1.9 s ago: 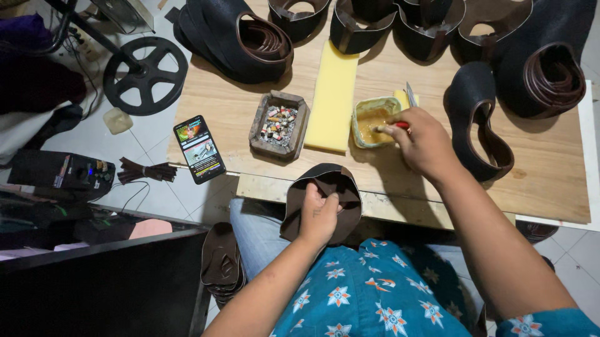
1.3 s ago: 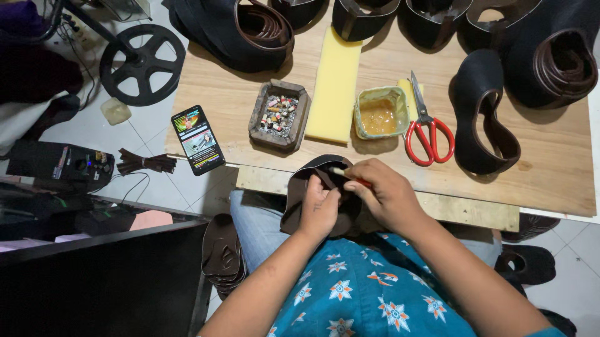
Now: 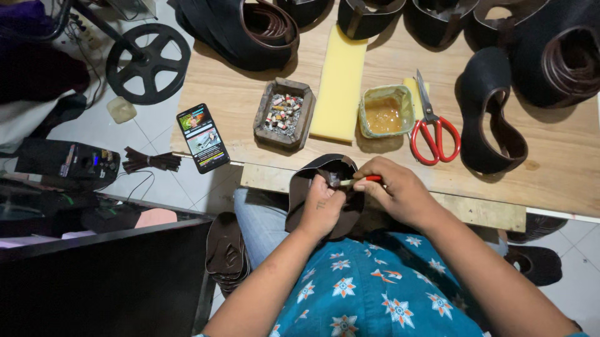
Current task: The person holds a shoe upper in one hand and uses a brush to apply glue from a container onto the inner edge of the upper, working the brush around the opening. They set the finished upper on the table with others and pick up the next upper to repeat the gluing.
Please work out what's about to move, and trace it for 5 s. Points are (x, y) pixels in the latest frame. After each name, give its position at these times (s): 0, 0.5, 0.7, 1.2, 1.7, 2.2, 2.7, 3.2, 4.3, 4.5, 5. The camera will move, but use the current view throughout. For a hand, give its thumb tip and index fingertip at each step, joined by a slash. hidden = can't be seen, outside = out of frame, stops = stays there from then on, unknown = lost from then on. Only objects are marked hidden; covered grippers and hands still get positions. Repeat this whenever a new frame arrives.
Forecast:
red-handled glue brush: (357, 181) (363, 175) (366, 169) (404, 120) (423, 136) (381, 171) (374, 173) (384, 179) (366, 177) (349, 171) (351, 173)
left hand: (345, 192)/(342, 174) (342, 180)/(336, 175) (341, 179)/(335, 173) (340, 178)/(332, 180) (344, 175)/(342, 167) (345, 177)/(342, 172) (343, 178)/(341, 171) (343, 173)/(333, 175) (336, 175)/(345, 174) (336, 175)/(336, 169) (338, 181)/(334, 170)
right hand: (356, 190)/(361, 179) (363, 182)/(365, 174) (364, 180)/(366, 170) (396, 125)/(406, 117) (416, 136)/(419, 132) (376, 173)/(385, 166) (374, 181)/(375, 173) (384, 181)/(385, 177) (366, 184)/(367, 176) (349, 180)/(348, 169) (354, 180)/(352, 174)

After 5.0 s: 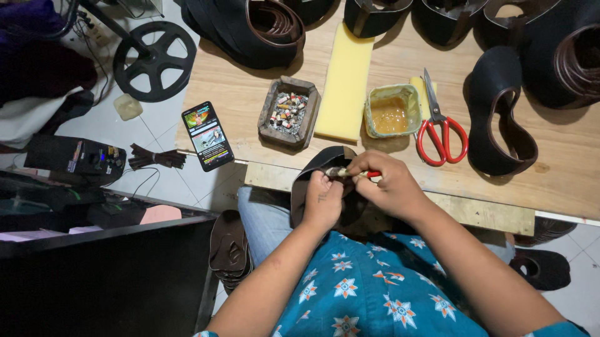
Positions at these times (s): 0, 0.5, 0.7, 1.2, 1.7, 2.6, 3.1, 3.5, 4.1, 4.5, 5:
red-handled glue brush: (354, 173) (354, 175) (363, 184) (344, 173) (341, 170) (382, 176) (392, 192) (409, 185) (436, 174) (401, 183) (405, 190)
black shoe upper with brown lining: (328, 188) (328, 189) (328, 189) (327, 189) (326, 190) (331, 192) (334, 192) (337, 190) (326, 184) (336, 115) (363, 124)
left hand: (341, 180)/(338, 170) (325, 174)/(329, 175) (319, 172)/(322, 175) (325, 173)/(326, 175) (326, 177)/(329, 183) (334, 173)/(342, 166) (335, 181)/(339, 183) (340, 181)/(350, 186) (365, 273)/(364, 260) (370, 198)/(327, 159) (367, 213)/(340, 166)
right hand: (357, 180)/(356, 174) (357, 184)/(357, 175) (365, 193)/(364, 183) (346, 190)/(343, 174) (344, 187)/(341, 174) (369, 172)/(374, 166) (386, 187)/(398, 184) (367, 193)/(367, 167) (409, 175)/(410, 175) (370, 187)/(373, 181) (369, 200)/(362, 180)

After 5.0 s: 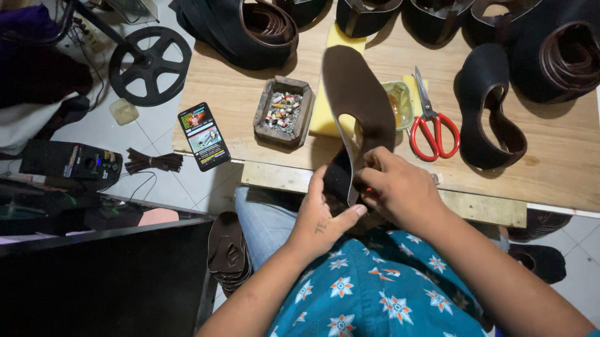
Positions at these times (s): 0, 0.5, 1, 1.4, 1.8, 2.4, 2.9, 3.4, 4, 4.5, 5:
red-handled glue brush: (398, 185) (389, 186) (474, 128) (400, 112) (441, 114) (358, 169) (356, 173) (360, 177) (362, 178) (390, 118) (381, 171)
black shoe upper with brown lining: (356, 122) (356, 130) (321, 127) (308, 123) (307, 124) (324, 121) (339, 116) (335, 115) (334, 116) (325, 115) (303, 115)
left hand: (361, 208)/(335, 164) (339, 204)/(319, 167) (312, 180)/(308, 168) (311, 173)/(305, 160) (317, 168)/(312, 158) (319, 164)/(308, 155) (329, 157)/(312, 155) (331, 155)/(313, 154) (324, 153)/(308, 158) (319, 167)/(312, 157) (312, 162)/(315, 154)
right hand: (364, 196)/(357, 176) (350, 192)/(341, 175) (452, 115)/(448, 100) (395, 115)/(400, 106) (431, 113)/(429, 109) (353, 174)/(353, 172) (351, 179)/(352, 172) (357, 184)/(356, 173) (366, 189)/(369, 181) (386, 121)/(389, 112) (383, 179)/(380, 172)

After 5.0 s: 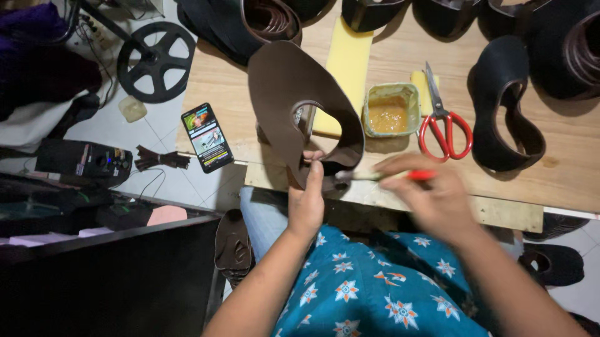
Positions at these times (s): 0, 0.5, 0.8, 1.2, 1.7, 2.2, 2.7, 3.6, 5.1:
red-handled glue brush: (385, 175) (368, 199) (415, 108) (423, 95) (350, 189) (352, 191) (363, 199) (371, 205) (417, 197)
black shoe upper with brown lining: (306, 116) (321, 126) (303, 123) (289, 122) (310, 111) (304, 125) (298, 131) (315, 135) (378, 144)
left hand: (315, 164)/(318, 155) (319, 174)/(327, 168) (300, 172)/(308, 163) (288, 168)/(305, 158) (304, 167)/(318, 158) (281, 167)/(310, 163) (293, 168)/(319, 168) (309, 171)/(335, 178) (355, 206)/(339, 174)
right hand: (388, 184)/(385, 176) (374, 193)/(371, 193) (414, 112)/(416, 105) (416, 100)/(420, 92) (347, 202)/(346, 186) (356, 202)/(350, 193) (373, 201)/(369, 195) (379, 212)/(374, 207) (419, 204)/(430, 193)

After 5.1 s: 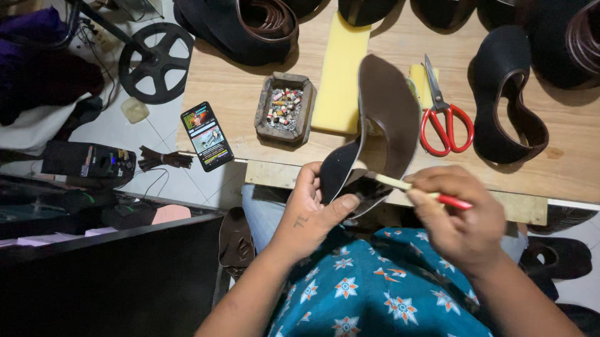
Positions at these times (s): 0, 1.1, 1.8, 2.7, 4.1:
red-handled glue brush: (414, 190) (478, 173) (469, 185) (522, 163) (402, 205)
black shoe upper with brown lining: (375, 139) (340, 105) outside outside hidden
black shoe upper with brown lining: (508, 95) (508, 95) (508, 95) (517, 93) (324, 214)
left hand: (353, 200)/(338, 169) (297, 151)/(302, 129) outside (325, 190)/(334, 197) (376, 210)/(363, 192)
right hand: (416, 197)/(427, 186) (467, 176)/(469, 158) (451, 185)/(470, 167) (505, 151)/(526, 143) (383, 205)/(380, 204)

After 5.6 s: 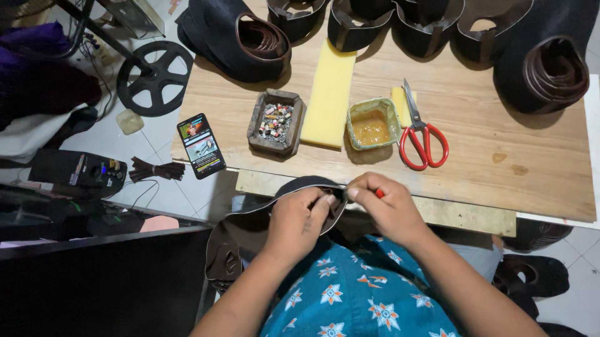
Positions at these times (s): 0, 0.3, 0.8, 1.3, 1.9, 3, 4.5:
red-handled glue brush: (371, 198) (374, 173) (405, 112) (377, 128) (361, 172) (395, 149) (335, 165)
black shoe upper with brown lining: (286, 215) (311, 204) (315, 190) stops
left hand: (332, 198)/(327, 201) (322, 193)/(325, 195) (326, 168)/(335, 173) (324, 168)/(332, 164) (320, 169)/(326, 166) (319, 169)/(322, 169) (329, 171)/(332, 167)
right hand: (354, 193)/(351, 196) (352, 170)/(352, 167) (387, 108)/(383, 94) (364, 132)/(364, 120) (368, 181)/(368, 170) (398, 148)/(395, 147) (341, 172)/(340, 163)

